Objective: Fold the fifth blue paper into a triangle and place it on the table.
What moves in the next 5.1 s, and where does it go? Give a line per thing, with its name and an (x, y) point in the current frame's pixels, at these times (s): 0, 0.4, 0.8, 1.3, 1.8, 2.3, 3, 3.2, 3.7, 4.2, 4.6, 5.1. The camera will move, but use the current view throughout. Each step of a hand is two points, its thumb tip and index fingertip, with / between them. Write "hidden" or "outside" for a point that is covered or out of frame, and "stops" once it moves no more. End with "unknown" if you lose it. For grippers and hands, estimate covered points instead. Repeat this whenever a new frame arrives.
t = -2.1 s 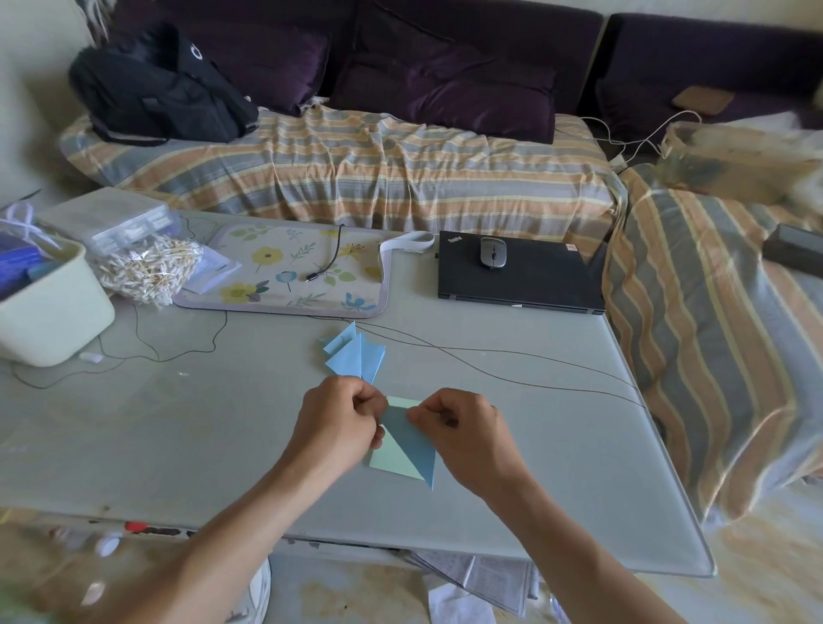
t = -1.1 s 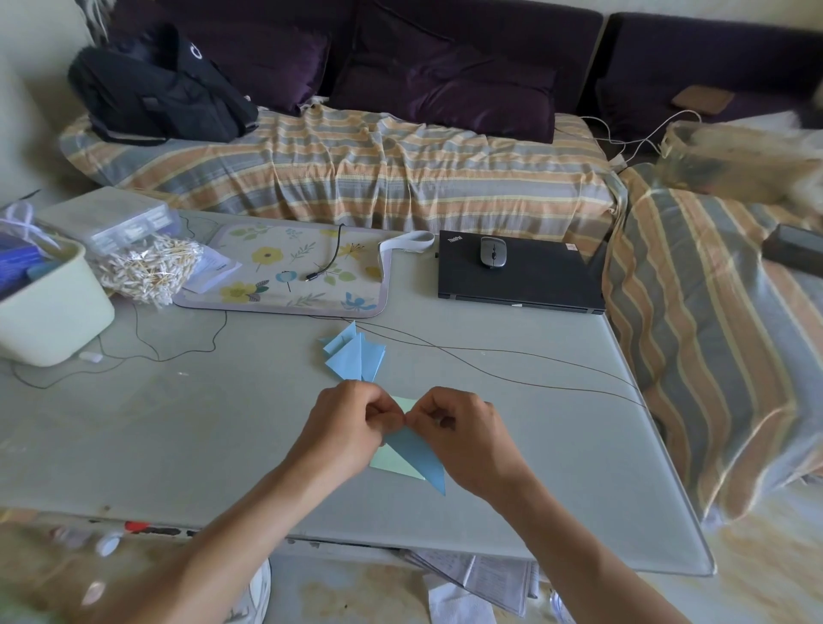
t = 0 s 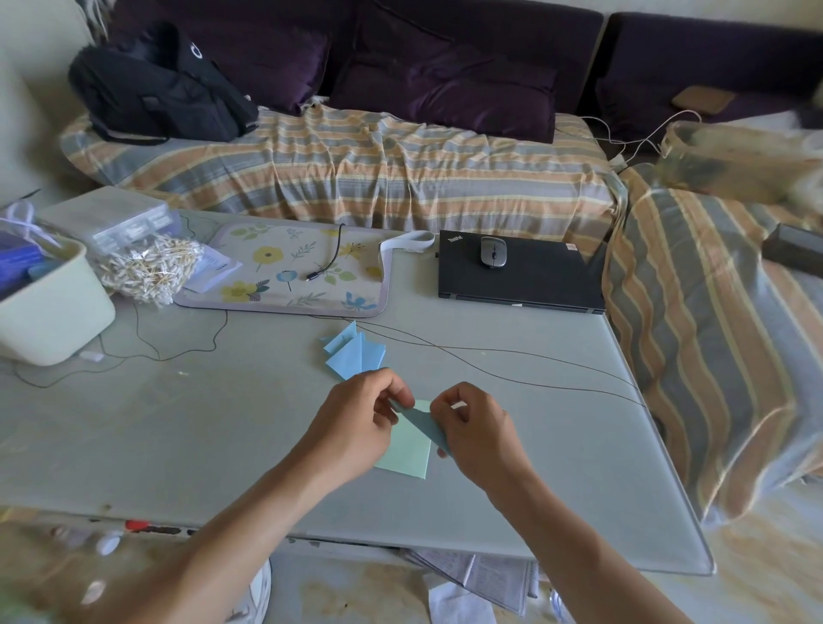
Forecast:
blue paper: (423, 423) (415, 439) (410, 438) (413, 447) (412, 438) (409, 442) (400, 440) (402, 437) (399, 438) (399, 434) (398, 445) (395, 439)
left hand: (372, 416)/(407, 410) (394, 421)/(395, 419) (387, 412)/(389, 420) (401, 423)/(396, 424) (394, 414)/(392, 416) (384, 411)/(393, 416) (377, 417)/(386, 423) (380, 414)/(389, 417) (388, 414)/(392, 418) (384, 407)/(387, 418) (398, 420)/(394, 428) (387, 412)/(393, 421)
right hand: (444, 404)/(438, 415) (428, 414)/(414, 419) (413, 412)/(413, 419) (417, 418)/(411, 426) (422, 410)/(419, 419) (418, 412)/(413, 420) (421, 417)/(416, 426) (420, 409)/(419, 418) (422, 415)/(418, 424) (439, 414)/(433, 425) (423, 421)/(413, 430) (430, 412)/(425, 420)

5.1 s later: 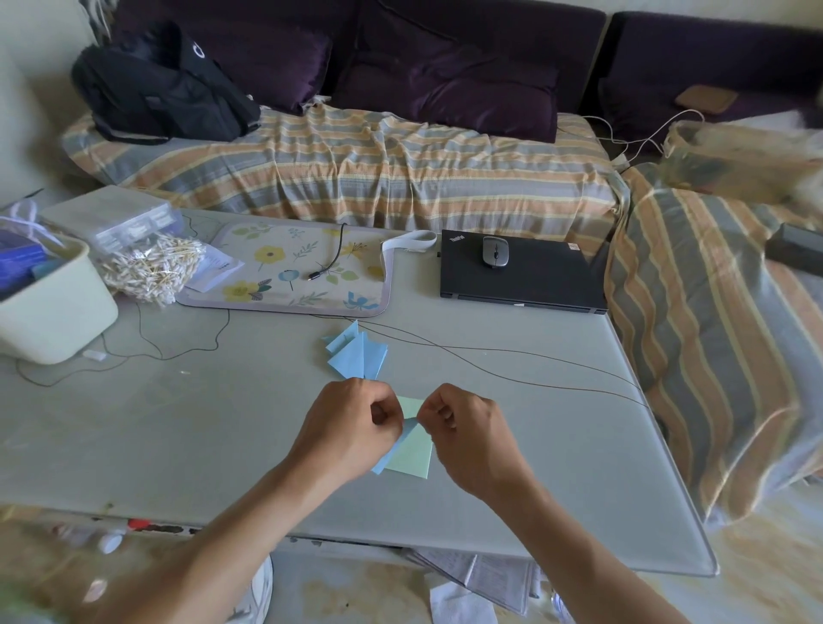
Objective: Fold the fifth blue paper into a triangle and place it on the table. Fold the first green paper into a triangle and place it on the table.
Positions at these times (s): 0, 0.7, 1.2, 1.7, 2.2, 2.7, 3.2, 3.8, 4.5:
blue paper: (397, 439) (387, 417) (367, 399) (372, 356) (363, 358) stops
light green paper: (411, 448) (411, 448) (411, 448) (411, 448) (411, 448) (411, 448) (391, 437) (419, 407) (404, 411)
left hand: (390, 411)/(395, 421) (363, 402)/(364, 408) (347, 408)/(346, 419) (341, 417)/(334, 419) (335, 414)/(336, 415) (353, 417)/(353, 422) (389, 395)/(352, 430) (390, 392)/(399, 397) (407, 363)/(395, 396)
right hand: (432, 412)/(427, 420) (451, 403)/(441, 411) (424, 407)/(419, 421) (414, 386)/(407, 390) (411, 409)/(414, 391) (404, 492)/(414, 450) (406, 439)/(404, 409) (437, 397)/(450, 390) (422, 412)/(423, 407)

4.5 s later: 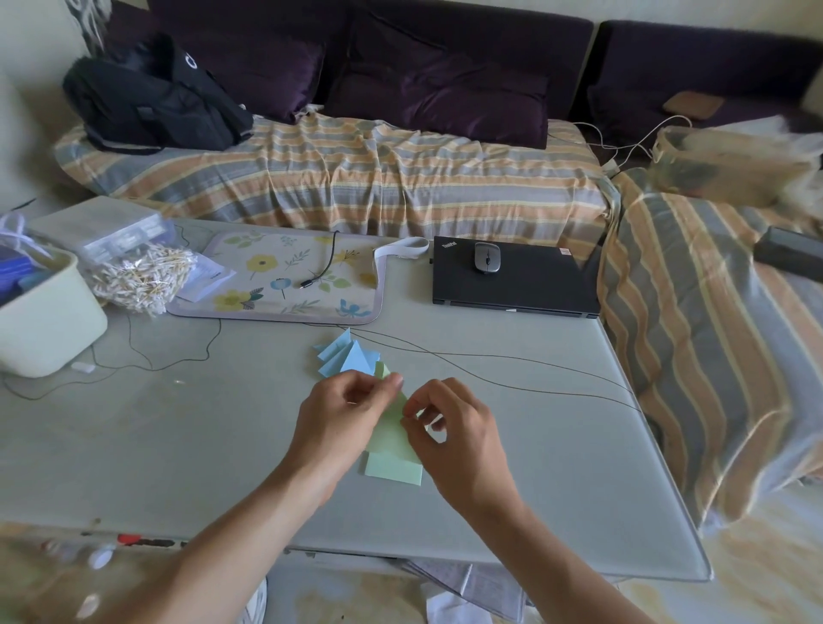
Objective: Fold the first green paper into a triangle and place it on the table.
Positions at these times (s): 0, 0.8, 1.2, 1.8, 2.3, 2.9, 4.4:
light green paper: (391, 421) (391, 444) (381, 447) (391, 438) (391, 436) (412, 425) (394, 450)
left hand: (396, 372)/(385, 405) (373, 423)/(396, 426) (356, 418)/(378, 414) (372, 404)/(401, 406) (389, 415)/(404, 408) (399, 409)/(402, 396) (403, 379)/(401, 391)
right hand: (413, 420)/(413, 416) (414, 432)/(412, 437) (406, 430)/(406, 434) (430, 418)/(432, 426) (427, 416)/(429, 421) (407, 404)/(406, 418) (390, 439)/(392, 447)

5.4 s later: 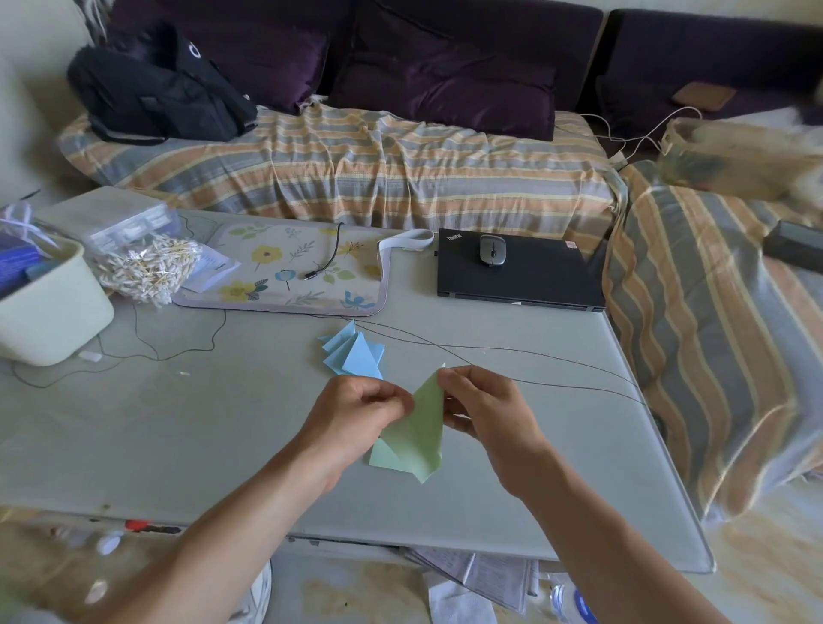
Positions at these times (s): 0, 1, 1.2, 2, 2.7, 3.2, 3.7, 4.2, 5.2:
light green paper: (418, 426) (404, 403) (401, 399) (408, 448) (412, 414) (408, 401) (415, 405) (420, 423) (403, 440)
left hand: (410, 403)/(420, 404) (390, 382)/(396, 386) (384, 382)/(390, 384) (416, 418)/(413, 414) (394, 393)/(396, 406) (382, 390)/(384, 388) (372, 374)/(388, 381) (399, 392)/(397, 395) (410, 394)/(415, 399)
right hand: (443, 376)/(432, 390) (414, 399)/(412, 418) (417, 404)/(412, 420) (418, 417)/(426, 430) (422, 420)/(422, 417) (427, 409)/(422, 390) (450, 405)/(426, 397) (445, 386)/(429, 378) (416, 408)/(417, 418)

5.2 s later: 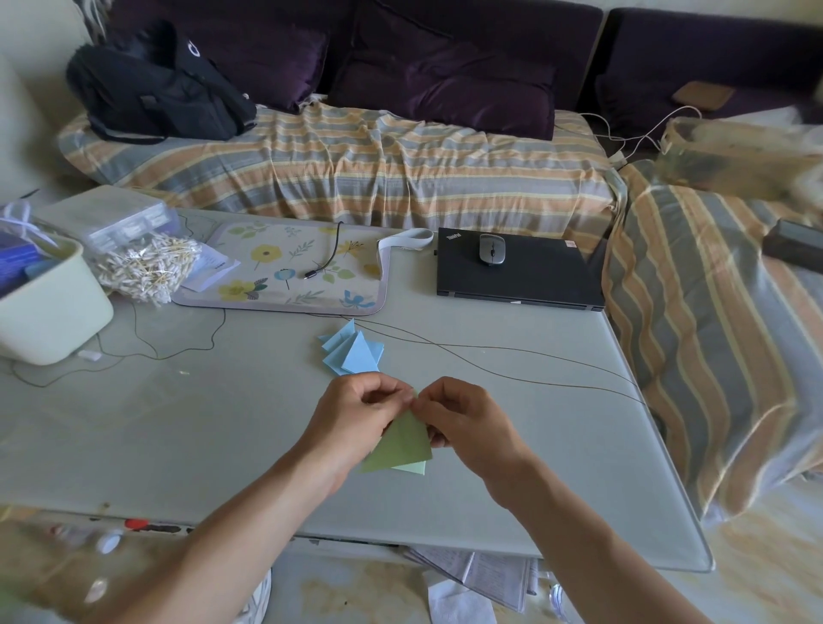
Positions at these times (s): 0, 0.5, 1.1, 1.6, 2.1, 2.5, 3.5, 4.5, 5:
light green paper: (403, 439) (409, 438) (404, 430) (400, 407) (404, 403) (410, 423) (414, 433) (402, 423) (401, 422)
left hand: (409, 393)/(415, 398) (415, 404)/(416, 408) (404, 392)/(405, 402) (397, 380)/(388, 405) (400, 376)/(384, 400) (412, 389)/(402, 408) (412, 395)/(410, 389) (411, 387)/(403, 385) (400, 375)/(403, 391)
right hand: (415, 406)/(417, 417) (425, 397)/(422, 407) (416, 398)/(416, 412) (416, 399)/(413, 412) (418, 396)/(419, 414) (420, 389)/(419, 405) (415, 399)/(418, 410) stops

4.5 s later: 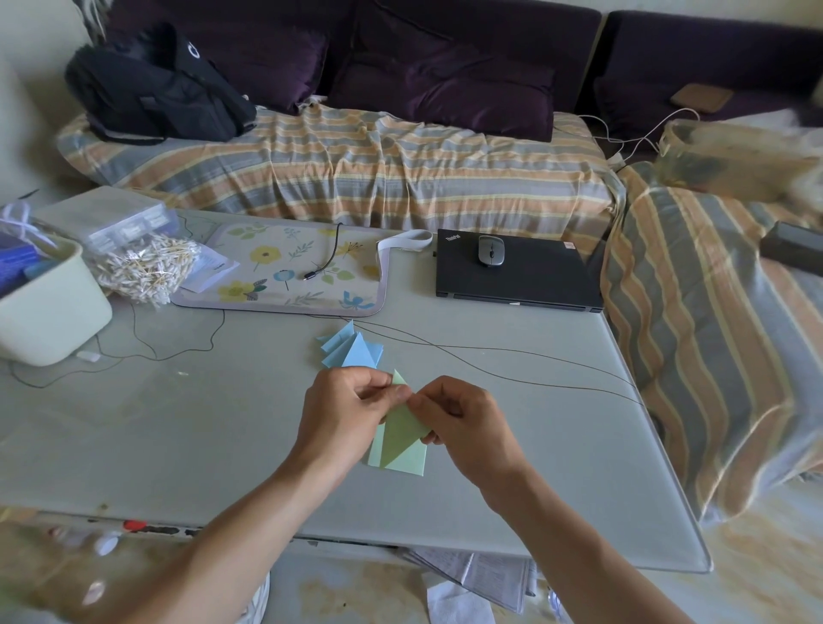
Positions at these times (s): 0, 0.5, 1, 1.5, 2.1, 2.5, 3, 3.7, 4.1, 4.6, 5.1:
light green paper: (401, 425) (400, 424) (407, 413) (403, 409) (398, 412) (398, 418) (396, 420) (416, 415) (400, 419) (405, 406) (403, 409)
left hand: (411, 388)/(403, 386) (400, 377)/(402, 392) (401, 412)/(413, 381) (388, 400)/(393, 384) (391, 394)/(402, 382) (406, 379)/(395, 383) (398, 381)/(398, 382) (411, 404)/(411, 405) (400, 388)/(391, 382) (385, 400)/(395, 402) (392, 402)/(399, 403)
right hand: (413, 399)/(414, 416) (414, 401)/(414, 414) (425, 396)/(421, 407) (433, 395)/(420, 399) (420, 403)/(413, 406) (420, 403)/(417, 412) (408, 408)/(402, 423) (419, 401)/(418, 409) (423, 414)/(416, 405) (409, 423)/(409, 393) (405, 422)/(416, 422)

